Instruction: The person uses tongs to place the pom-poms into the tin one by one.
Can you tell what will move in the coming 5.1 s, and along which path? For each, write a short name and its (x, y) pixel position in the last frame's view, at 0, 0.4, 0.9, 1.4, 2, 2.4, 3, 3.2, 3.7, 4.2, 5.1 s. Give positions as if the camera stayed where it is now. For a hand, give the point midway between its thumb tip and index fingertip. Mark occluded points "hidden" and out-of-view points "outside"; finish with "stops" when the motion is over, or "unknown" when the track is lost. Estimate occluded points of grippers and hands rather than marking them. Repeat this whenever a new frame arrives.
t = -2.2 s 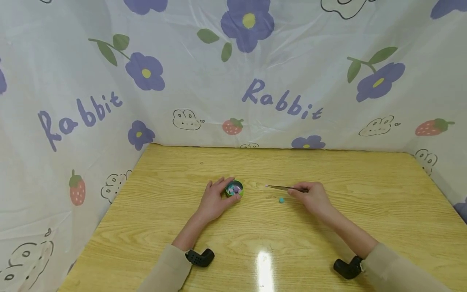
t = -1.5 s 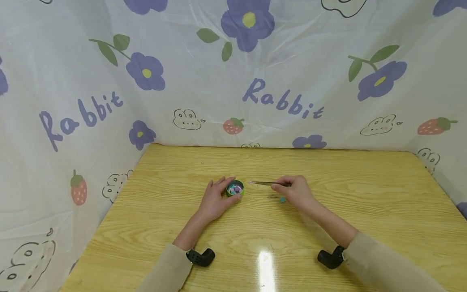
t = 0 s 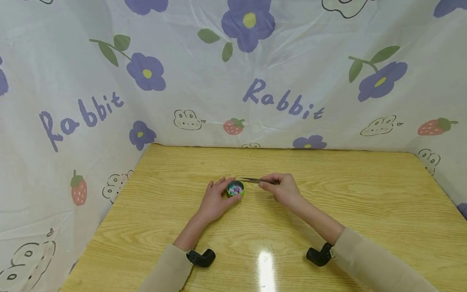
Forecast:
metal tweezers: (260, 181) (264, 182) (277, 186) (291, 190) (300, 194) (304, 198) (306, 202) (306, 202) (305, 203) (300, 193) (281, 187)
turquoise pom-pom: (283, 200) (283, 200) (283, 200) (283, 200) (283, 200) (283, 200) (283, 200) (283, 200) (282, 200) (279, 190) (260, 184)
right hand: (253, 182) (257, 183) (270, 186) (283, 190) (292, 195) (296, 198) (298, 202) (298, 202) (298, 203) (294, 193) (275, 187)

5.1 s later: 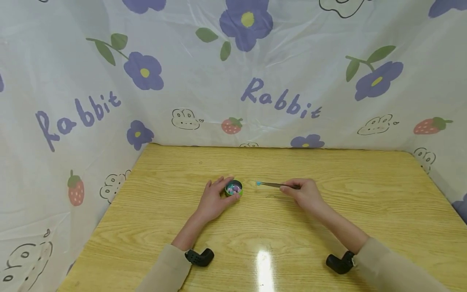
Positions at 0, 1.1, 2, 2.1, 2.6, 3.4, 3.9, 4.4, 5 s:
metal tweezers: (279, 186) (256, 186) (260, 186) (262, 186) (279, 186) (303, 187) (313, 188) (316, 192) (318, 196)
turquoise pom-pom: (258, 183) (235, 185) hidden hidden hidden hidden hidden hidden hidden
right hand: (274, 186) (249, 188) (254, 187) (255, 187) (273, 187) (295, 187) (304, 189) (307, 192) (311, 198)

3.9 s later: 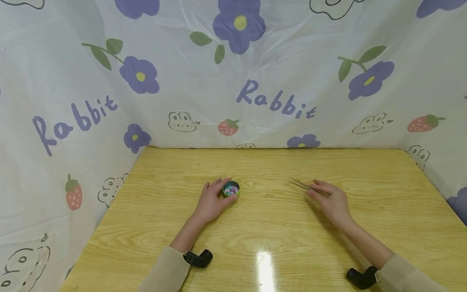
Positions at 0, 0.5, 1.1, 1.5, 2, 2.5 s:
metal tweezers: (309, 187) (312, 191) (315, 195) stops
right hand: (301, 188) (304, 192) (308, 197) stops

